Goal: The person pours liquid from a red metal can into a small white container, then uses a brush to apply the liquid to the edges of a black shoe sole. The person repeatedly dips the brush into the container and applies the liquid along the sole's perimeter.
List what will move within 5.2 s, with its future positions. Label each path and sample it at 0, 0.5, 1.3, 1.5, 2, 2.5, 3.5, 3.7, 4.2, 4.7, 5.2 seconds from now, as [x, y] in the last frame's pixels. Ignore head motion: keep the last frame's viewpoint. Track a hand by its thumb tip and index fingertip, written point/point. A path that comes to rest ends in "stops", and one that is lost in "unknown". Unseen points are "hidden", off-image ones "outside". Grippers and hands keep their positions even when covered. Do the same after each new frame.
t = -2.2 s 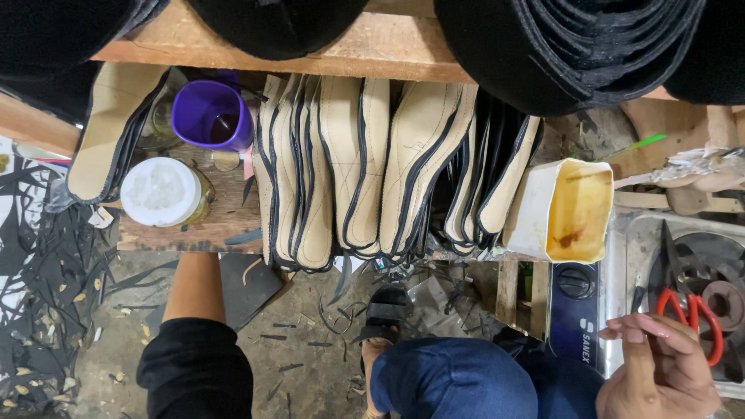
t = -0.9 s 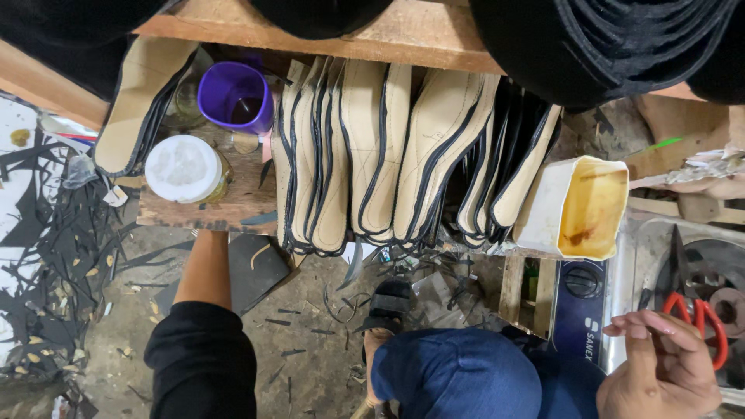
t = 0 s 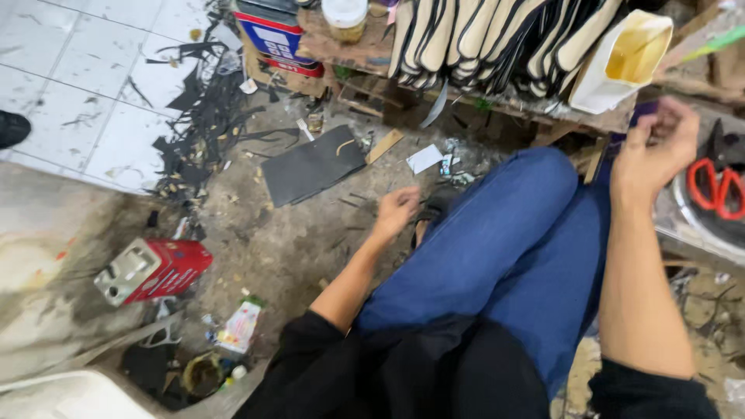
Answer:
black and blue toothbrush: hidden hidden hidden hidden hidden hidden hidden hidden [302, 108] [317, 143] [342, 154]
left hand: [419, 192]/[422, 183] [536, 174]/[545, 148] [351, 117]/[340, 98] [342, 93]/[332, 83] [342, 92]/[337, 94] [337, 91]/[332, 92] [327, 105]/[321, 101] [330, 94]/[325, 84] [307, 99]/[302, 101] [307, 153]/[305, 158] [329, 162]/[326, 163]
right hand: [650, 124]/[662, 106] [595, 132]/[609, 100] [636, 139]/[672, 114] [628, 150]/[653, 129] [620, 166]/[641, 149] [618, 173]/[636, 158] [625, 174]/[639, 165] [625, 178]/[641, 171] [631, 180]/[653, 171] [641, 180]/[659, 171] [643, 177]/[662, 167]

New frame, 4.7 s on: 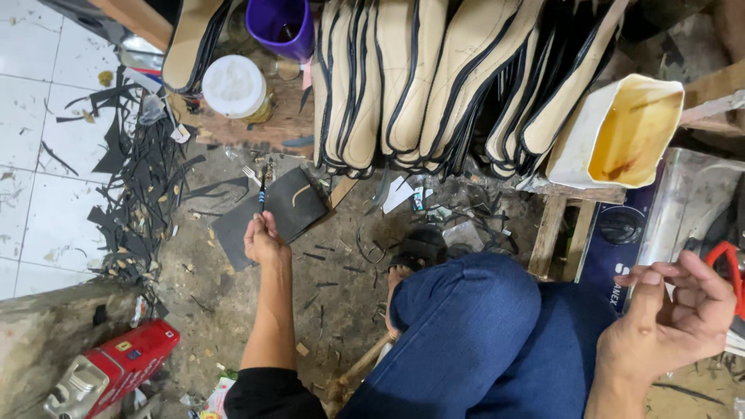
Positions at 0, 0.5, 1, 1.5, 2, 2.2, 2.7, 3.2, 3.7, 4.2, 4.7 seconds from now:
black and blue toothbrush: [262, 196] [292, 207] [424, 242] [738, 158] outside outside outside outside outside outside [740, 125]
left hand: [252, 212]/[250, 216] [278, 221]/[275, 222] [417, 243]/[413, 240] [644, 172]/[650, 159] [702, 167]/[715, 165] [696, 164]/[706, 164] [608, 226]/[614, 203] [611, 220]/[623, 203] [623, 227]/[636, 212] [608, 215]/[620, 202] [607, 209]/[620, 193]
right hand: [653, 274]/[678, 265] [656, 271]/[683, 262] [687, 295]/[736, 285] [730, 253]/outside outside outside outside outside outside outside [739, 157]/outside

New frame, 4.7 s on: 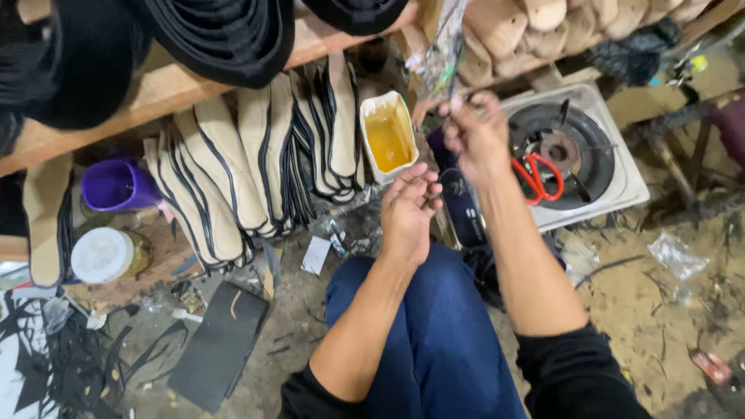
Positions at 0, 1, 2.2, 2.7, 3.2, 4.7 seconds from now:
black and blue toothbrush: [452, 91] [434, 103] [497, 87] [485, 126] [492, 79] [485, 81]
left hand: [419, 181]/[421, 167] [420, 179]/[421, 167] [421, 178]/[423, 165] [414, 174]/[413, 160] [415, 173]/[416, 161] [340, 258]/[340, 246]
right hand: [464, 109]/[480, 102] [456, 105]/[485, 104] [508, 89]/[536, 86] [495, 141]/[488, 128] [478, 98]/[497, 89] [455, 95]/[449, 50]

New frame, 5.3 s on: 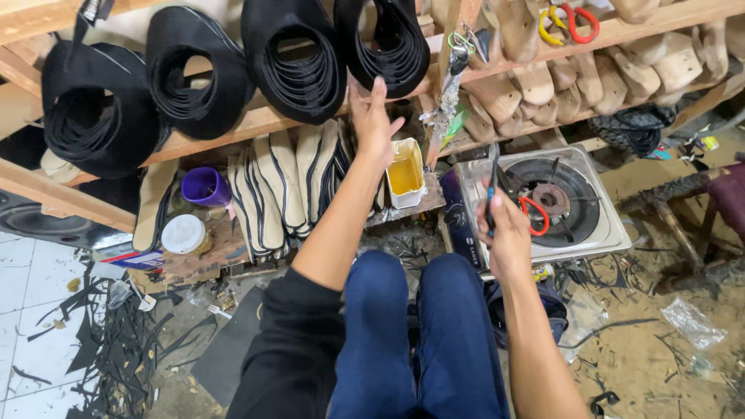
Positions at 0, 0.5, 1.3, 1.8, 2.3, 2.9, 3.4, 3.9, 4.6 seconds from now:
black and blue toothbrush: [491, 189] [488, 207] [439, 177] [421, 171] [416, 196] [414, 202] [412, 195] [401, 183] hidden
black shoe upper: [382, 49] [384, 50] [313, 237] [326, 252] [367, 262] [321, 270] [327, 269] [325, 256] [321, 266]
left hand: [380, 86]/[353, 82] [368, 95]/[358, 82] [363, 224]/[362, 213] [353, 231]/[354, 219] [345, 234]/[347, 224] [370, 239]/[348, 229] [372, 252]/[352, 215] [362, 243]/[343, 209] [355, 249]/[344, 217]
right hand: [496, 198]/[486, 184] [489, 219]/[488, 200] [445, 187]/[444, 174] [425, 176]/[424, 170] [391, 219]/[393, 200] [377, 235]/[382, 202] [387, 226]/[397, 188] [404, 203]/[407, 177] [420, 170]/[422, 167]

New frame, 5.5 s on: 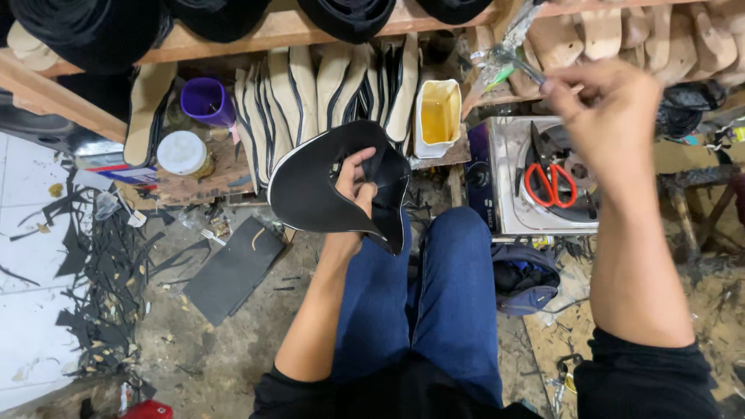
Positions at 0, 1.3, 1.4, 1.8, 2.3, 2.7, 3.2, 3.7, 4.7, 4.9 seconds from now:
black and blue toothbrush: [532, 72] [413, 192] [417, 182] [419, 188] [412, 185] [412, 162] [414, 184] [402, 184] [416, 179] [403, 187]
black shoe upper: [338, 190] [369, 199] [359, 214] [356, 201] [349, 202] [341, 203] [365, 215] [365, 219] [366, 219] [380, 212]
left hand: [373, 187]/[372, 150] [378, 182]/[375, 146] [377, 182]/[375, 147] [367, 181]/[363, 146] [369, 180]/[360, 140] [385, 197]/[368, 135] [379, 183]/[377, 176] [385, 182]/[379, 159] [389, 189]/[378, 161] [384, 191]/[362, 155]
right hand: [547, 90]/[548, 79] [430, 193]/[428, 188] [430, 193]/[425, 188] [439, 183]/[436, 175] [427, 189]/[426, 183] [427, 172]/[423, 160] [428, 191]/[424, 179] [421, 181]/[417, 172] [425, 183]/[420, 172] [424, 188]/[420, 177]

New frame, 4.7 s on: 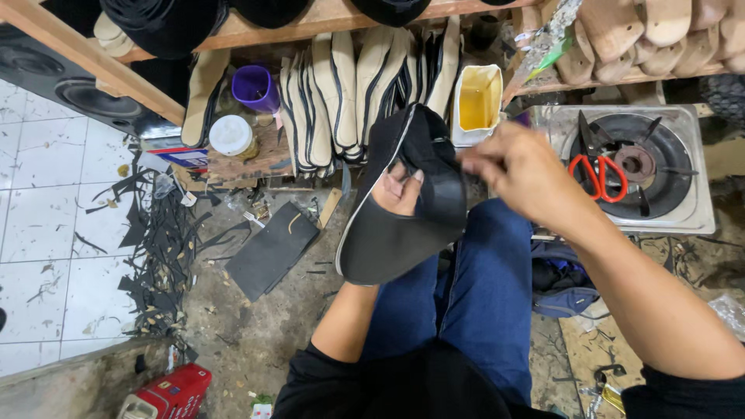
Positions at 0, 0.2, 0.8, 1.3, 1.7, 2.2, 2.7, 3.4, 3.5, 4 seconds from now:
black and blue toothbrush: [454, 163] [441, 170] [454, 157] [504, 134] [509, 152] [487, 168] [450, 187] [435, 194] [449, 187] [447, 155]
black shoe upper: [402, 204] [416, 196] [409, 202] [335, 181] [327, 184] [339, 208] [393, 233] [388, 232] [391, 223] [408, 216]
left hand: [425, 175]/[416, 146] [421, 175]/[400, 139] [411, 176]/[385, 138] [404, 186]/[376, 127] [399, 212]/[396, 141] [404, 194]/[377, 133] [407, 185]/[397, 153] [384, 180]/[379, 143] [368, 173]/[369, 141] [393, 193]/[374, 147]
right hand: [464, 166]/[459, 156] [462, 172]/[459, 161] [462, 182]/[459, 174] [530, 157]/[517, 145] [520, 188]/[520, 160] [509, 194]/[503, 173] [471, 197]/[463, 182] [463, 206]/[449, 190] [470, 207]/[454, 191] [479, 183]/[451, 168]

